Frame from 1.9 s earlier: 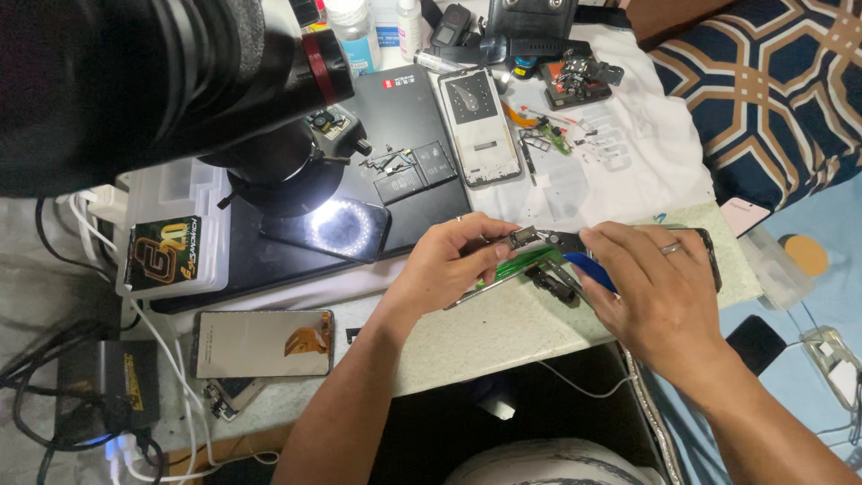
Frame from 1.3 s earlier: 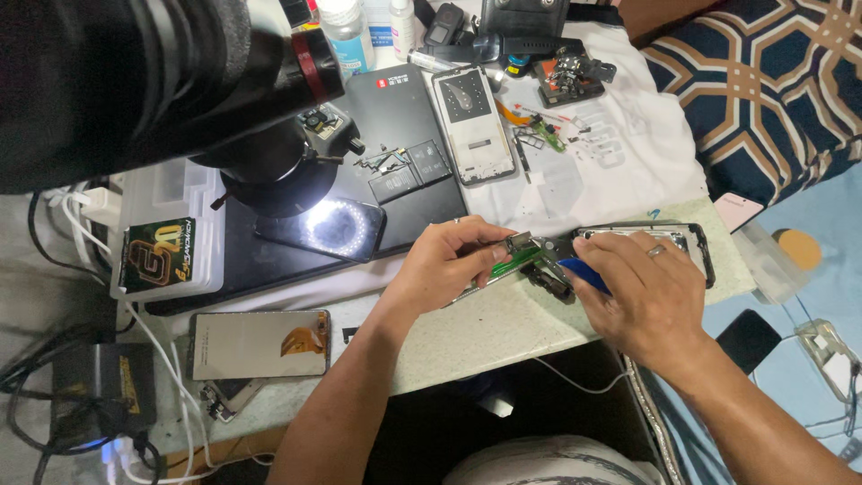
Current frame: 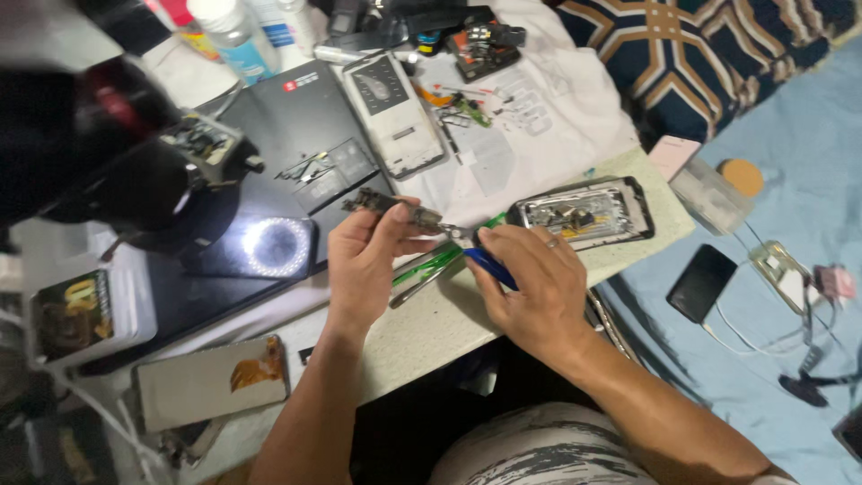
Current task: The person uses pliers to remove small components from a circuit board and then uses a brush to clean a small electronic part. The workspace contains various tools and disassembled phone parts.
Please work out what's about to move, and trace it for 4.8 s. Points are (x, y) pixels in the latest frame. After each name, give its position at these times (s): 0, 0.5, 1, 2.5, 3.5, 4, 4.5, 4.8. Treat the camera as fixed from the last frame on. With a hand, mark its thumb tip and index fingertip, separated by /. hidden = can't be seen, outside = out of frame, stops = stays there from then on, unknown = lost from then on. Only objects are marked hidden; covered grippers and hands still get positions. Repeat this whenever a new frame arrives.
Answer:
narrow dark phone logic board: (396, 210) (373, 239) (351, 289) (339, 296) (343, 298) (348, 298) (341, 295) (339, 296)
blue-handled cutting pliers: (485, 257) (450, 286) (430, 312) (417, 311) (421, 312) (435, 305) (424, 311) (422, 311)
left hand: (398, 212)/(416, 207) (376, 233)/(395, 241) (347, 287)/(369, 287) (350, 294)/(363, 290) stops
right hand: (474, 262)/(485, 234) (443, 286)/(449, 266) (423, 320)/(437, 302) (419, 330)/(418, 295) (420, 325)/(417, 298) (432, 322)/(430, 297) (427, 327)/(439, 314) (424, 327)/(438, 313)

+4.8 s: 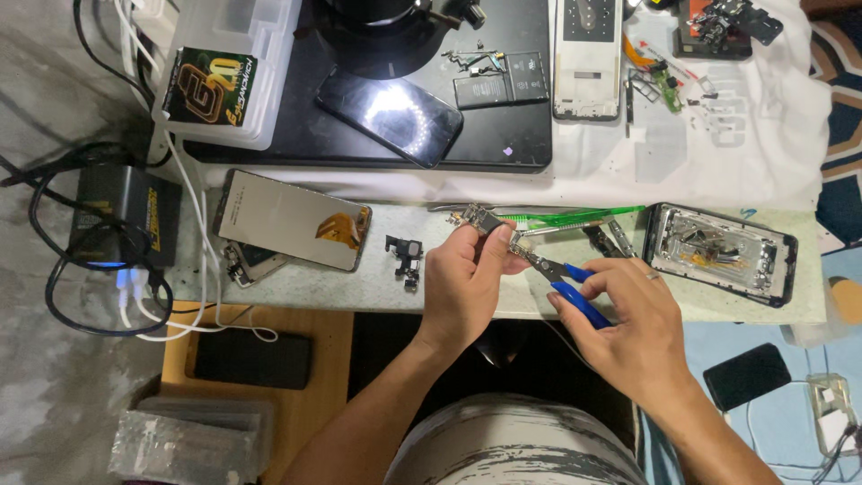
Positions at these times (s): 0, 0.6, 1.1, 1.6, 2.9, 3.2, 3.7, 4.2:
right hand: (558, 299)/(587, 294) (555, 297)/(581, 291) (560, 298)/(581, 295) (552, 296)/(581, 289) (552, 296)/(578, 290) (551, 293)/(574, 290) (556, 294)/(580, 292) (559, 294)/(566, 272)

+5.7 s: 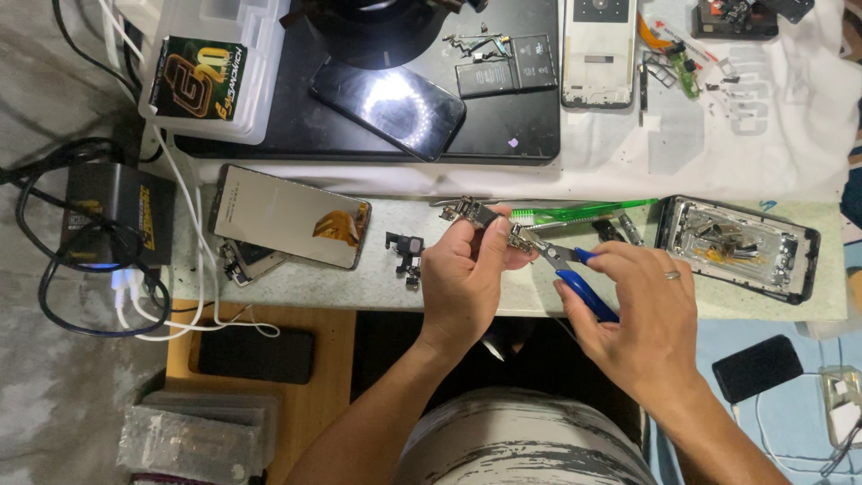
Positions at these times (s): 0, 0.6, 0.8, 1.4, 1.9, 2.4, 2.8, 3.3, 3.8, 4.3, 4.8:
left hand: (502, 222)/(513, 215) (507, 223)/(517, 217) (504, 220)/(515, 221) (501, 218)/(517, 220) (502, 212)/(517, 203) (519, 225)/(524, 207) (519, 226)/(522, 207) (512, 221)/(516, 204) (517, 226)/(519, 207) (519, 227)/(521, 211) (528, 234)/(535, 224)

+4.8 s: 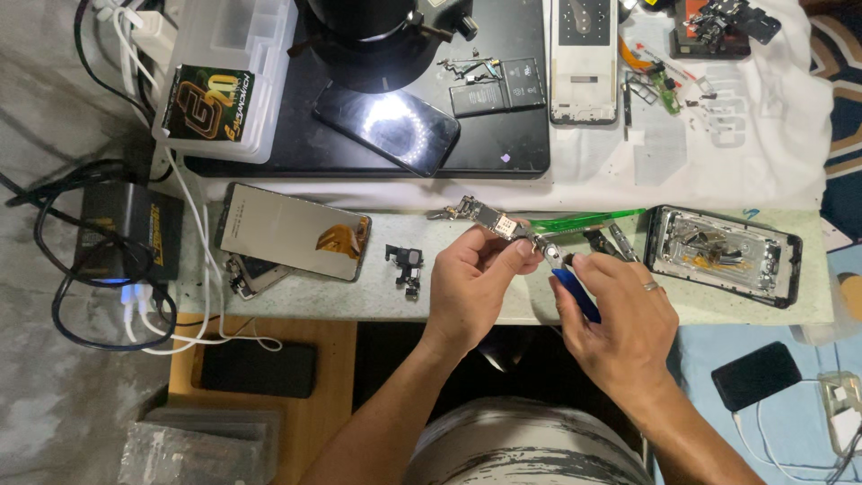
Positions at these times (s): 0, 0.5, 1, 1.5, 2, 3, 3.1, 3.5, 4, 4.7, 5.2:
narrow dark phone logic board: (498, 224) (495, 222) (493, 222) (495, 221) (509, 228) (519, 232) (519, 233) (516, 234) (518, 231) (531, 236) (529, 239)
blue-handled cutting pliers: (568, 278) (566, 280) (617, 262) (637, 276) (760, 289) (730, 289) (733, 290) (754, 291) (619, 270) (592, 244) (581, 251)
left hand: (523, 244)/(530, 235) (519, 241)/(526, 229) (521, 240)/(528, 232) (522, 240)/(528, 233) (533, 252)/(527, 223) (538, 250)/(539, 237) (530, 244)/(539, 240) (527, 244)/(541, 241) (530, 246)/(528, 221) (501, 238)/(504, 202) (492, 231)/(502, 202)
right hand: (558, 283)/(578, 263) (555, 282)/(574, 263) (605, 268)/(613, 244) (625, 288)/(638, 262) (744, 293)/(776, 273) (707, 302)/(743, 308) (709, 301)/(744, 310) (729, 300)/(768, 310) (603, 281)/(614, 250) (561, 260)/(571, 229) (554, 270)/(559, 246)

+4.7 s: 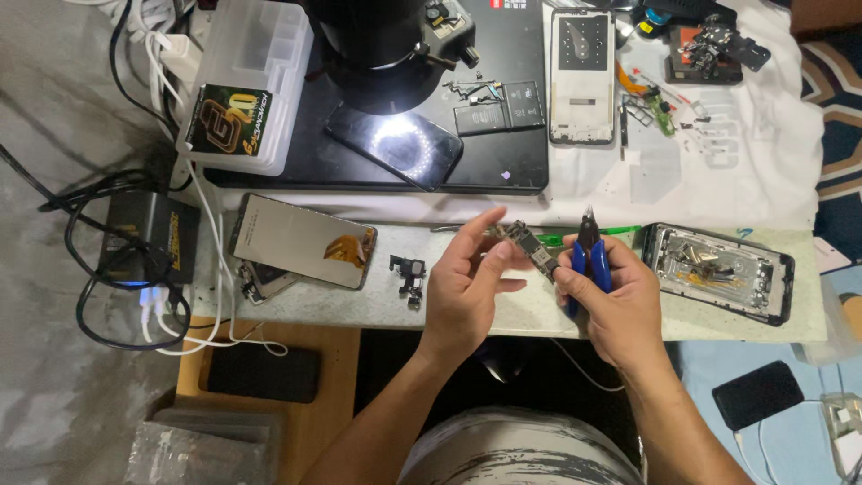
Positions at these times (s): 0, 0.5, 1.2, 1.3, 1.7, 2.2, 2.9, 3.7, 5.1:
narrow dark phone logic board: (531, 248) (525, 252) (522, 258) (521, 257) (529, 263) (509, 248) (506, 252) (512, 254) (509, 188)
blue-handled cutting pliers: (589, 256) (580, 263) (581, 264) (578, 264) (578, 263) (564, 259) (540, 276) (539, 286) (539, 286)
small green circuit board: (660, 112) (660, 112) (660, 112) (660, 112) (660, 112) (660, 112) (660, 112) (648, 96) (558, 208)
left hand: (502, 249)/(505, 215) (494, 242)/(504, 216) (497, 241)/(502, 221) (497, 241)/(502, 223) (515, 252)/(510, 227) (495, 246)/(488, 206) (493, 246)/(483, 207) (503, 249)/(488, 206) (496, 184)/(491, 167)
right hand: (560, 271)/(569, 242) (554, 281)/(558, 258) (553, 285)/(556, 261) (553, 284)/(556, 262) (558, 277)/(554, 263) (565, 272)/(562, 254) (532, 299)/(537, 272) (662, 117)/(678, 118) (574, 233)/(580, 224)

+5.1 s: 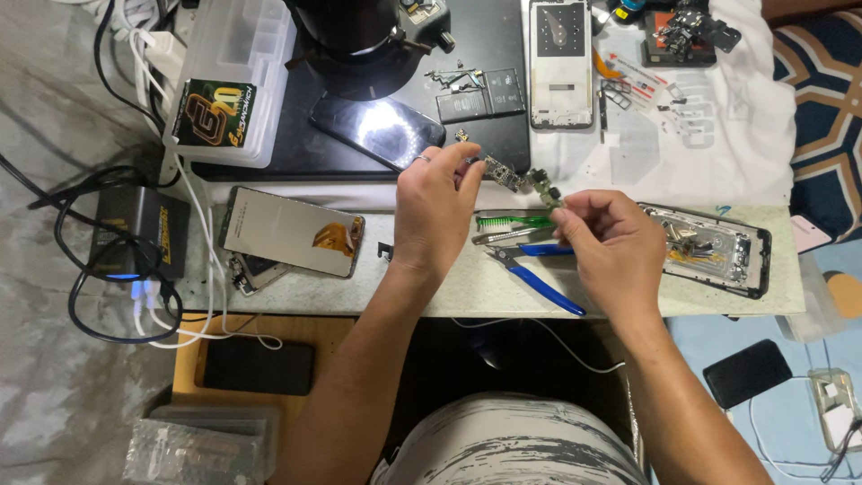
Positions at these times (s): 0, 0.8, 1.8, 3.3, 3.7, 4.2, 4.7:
narrow dark phone logic board: (493, 166) (475, 165) stops
small green circuit board: (544, 189) (514, 227) (483, 210) (510, 138) (496, 129) (489, 134) (489, 134)
white charging cable: (568, 352) (568, 352) (551, 337) (509, 349) (511, 346) (499, 323) (505, 320)
small black flex-cable part: (385, 252) (385, 252) (385, 252) (385, 252) (389, 250) (393, 248) (447, 241)
left hand: (483, 165)/(478, 149) (510, 237)/(516, 201) (480, 215)/(484, 192) (493, 139)/(498, 135) (476, 125)/(489, 112) (415, 272)/(391, 269) (452, 257)/(440, 253)
right hand: (560, 212)/(566, 203) (532, 229)/(527, 227) (612, 390)/(607, 379) (559, 348)/(550, 316) (539, 365)/(530, 334) (515, 374)/(501, 343) (526, 358)/(515, 334)

